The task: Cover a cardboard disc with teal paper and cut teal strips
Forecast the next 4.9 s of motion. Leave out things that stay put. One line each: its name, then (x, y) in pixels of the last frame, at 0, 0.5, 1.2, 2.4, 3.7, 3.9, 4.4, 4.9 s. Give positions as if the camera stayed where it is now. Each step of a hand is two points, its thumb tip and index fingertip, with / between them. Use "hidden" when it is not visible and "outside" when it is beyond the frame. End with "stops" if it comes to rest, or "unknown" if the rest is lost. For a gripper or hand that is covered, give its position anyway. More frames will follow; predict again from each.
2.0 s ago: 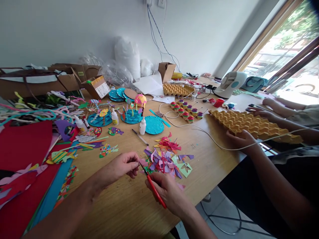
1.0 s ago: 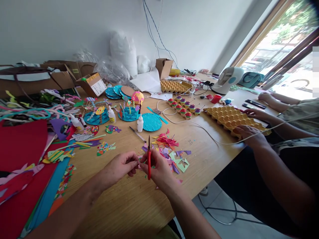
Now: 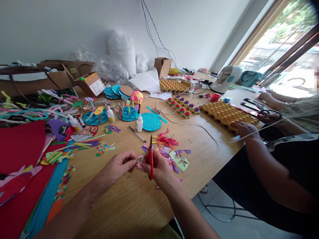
red-handled scissors: (151, 158) (150, 157) (148, 176) (151, 177) (158, 178) (159, 179) (157, 177) (157, 175)
small patterned paper cutout: (140, 163) (140, 162) (139, 159) (141, 159) (92, 158) (70, 169) (65, 173) hidden
left hand: (139, 160)/(138, 165) (141, 163)/(138, 168) (137, 153)/(137, 157) (137, 156)/(139, 161) (95, 161)/(93, 166) (70, 169)/(69, 175) (60, 175)/(60, 182) (92, 168)/(96, 170)
right hand: (140, 165)/(145, 160) (139, 165)/(145, 160) (145, 170)/(150, 177) (147, 173)/(155, 180) (152, 171)/(159, 180) (152, 172)/(159, 180) (151, 172)/(157, 180) (153, 168)/(158, 176)

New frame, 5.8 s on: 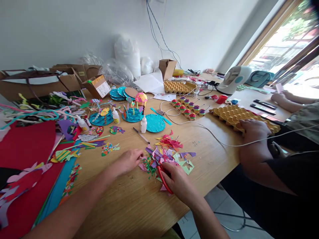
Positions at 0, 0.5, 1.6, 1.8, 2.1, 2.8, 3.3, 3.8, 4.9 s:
red-handled scissors: (162, 176) (161, 174) (154, 177) (154, 177) (153, 177) (150, 183) (155, 182) (153, 156) (157, 181)
left hand: (145, 162)/(145, 158) (148, 157)/(148, 153) (146, 157)/(144, 158) (147, 158)/(144, 159) (147, 159)/(145, 160) (145, 162)/(145, 163) (143, 158)/(141, 162) (149, 162)/(148, 166) (146, 153)/(145, 156)
right hand: (159, 169)/(162, 177) (159, 167)/(164, 175) (148, 171)/(154, 180) (148, 172)/(155, 181) (148, 172)/(155, 181) (148, 178)/(154, 186) (150, 178)/(155, 183) (149, 162)/(149, 156) (152, 176)/(158, 184)

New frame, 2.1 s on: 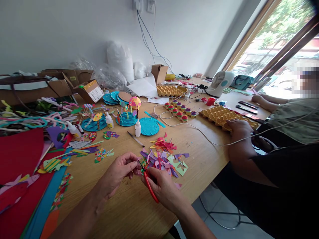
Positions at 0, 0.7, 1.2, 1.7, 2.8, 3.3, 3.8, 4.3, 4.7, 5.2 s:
red-handled scissors: (148, 181) (146, 187) (151, 186) (148, 160) (152, 184) (151, 182) (153, 180) (158, 181) (158, 180) (161, 178)
small pink and green paper cutout: (139, 165) (137, 165) (135, 163) (141, 166) (140, 160) (141, 162) (132, 163) (70, 176) (67, 178) hidden
left hand: (141, 163)/(139, 164) (139, 166)/(139, 167) (137, 163)/(136, 167) (144, 166)/(143, 170) (140, 157)/(140, 160) (143, 160)/(142, 162) (131, 159)/(130, 163) (68, 178)/(68, 183) (67, 180)/(63, 185) (110, 178)/(116, 177)
right hand: (143, 176)/(150, 185) (143, 182)/(149, 191) (145, 182)/(150, 187) (143, 166)/(143, 160) (147, 180)/(153, 187) (145, 176)/(152, 186) (146, 176)/(151, 186) (149, 177)/(154, 187) (149, 175)/(155, 187) (152, 173)/(158, 184)

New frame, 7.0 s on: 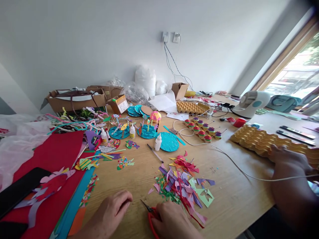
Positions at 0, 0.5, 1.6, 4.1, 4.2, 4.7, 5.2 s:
red-handled scissors: (152, 217) (171, 209) (168, 197) (151, 206) stops
teal-covered disc: (168, 142) (168, 142) (168, 142) (168, 142) (168, 142) (179, 132) (170, 156)
left hand: (127, 203)/(132, 208) (123, 214)/(129, 220) (140, 188)/(141, 191) unknown
right hand: (156, 216)/(159, 222) (170, 200)/(173, 211) (160, 195)/(161, 207) (175, 141)/(176, 141) (175, 141)/(176, 140) (186, 133)/(186, 133) (185, 151)/(184, 155)

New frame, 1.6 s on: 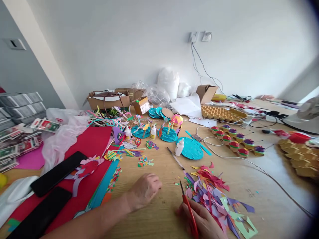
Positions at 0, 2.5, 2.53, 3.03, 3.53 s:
red-handled scissors: (188, 208) (167, 211) stops
teal-covered disc: (191, 149) (190, 148) (190, 148) (205, 139) (196, 164)
right hand: (181, 202)/(181, 216) (199, 149)/(200, 148) (199, 149)/(200, 148) (215, 142)/(214, 142) (216, 162)/(212, 166)

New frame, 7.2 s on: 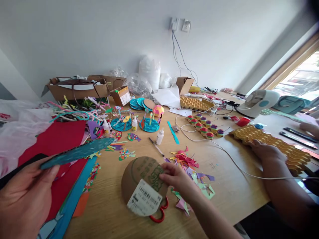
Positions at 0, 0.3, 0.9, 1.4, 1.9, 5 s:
red-handled scissors: (159, 210) (159, 210) (162, 206) (163, 204) (164, 218) (166, 200)
teal-covered disc: hidden hidden hidden (108, 156) (125, 182) (169, 136)
cardboard disc with label and teal face: (145, 186) (118, 209) (118, 209) (118, 209) (118, 209) hidden
right hand: (159, 175)/(160, 172) (148, 185)/(146, 173) (138, 215)/(136, 207) (176, 213)/(164, 205) (153, 184)/(150, 178) (173, 203)/(166, 200)

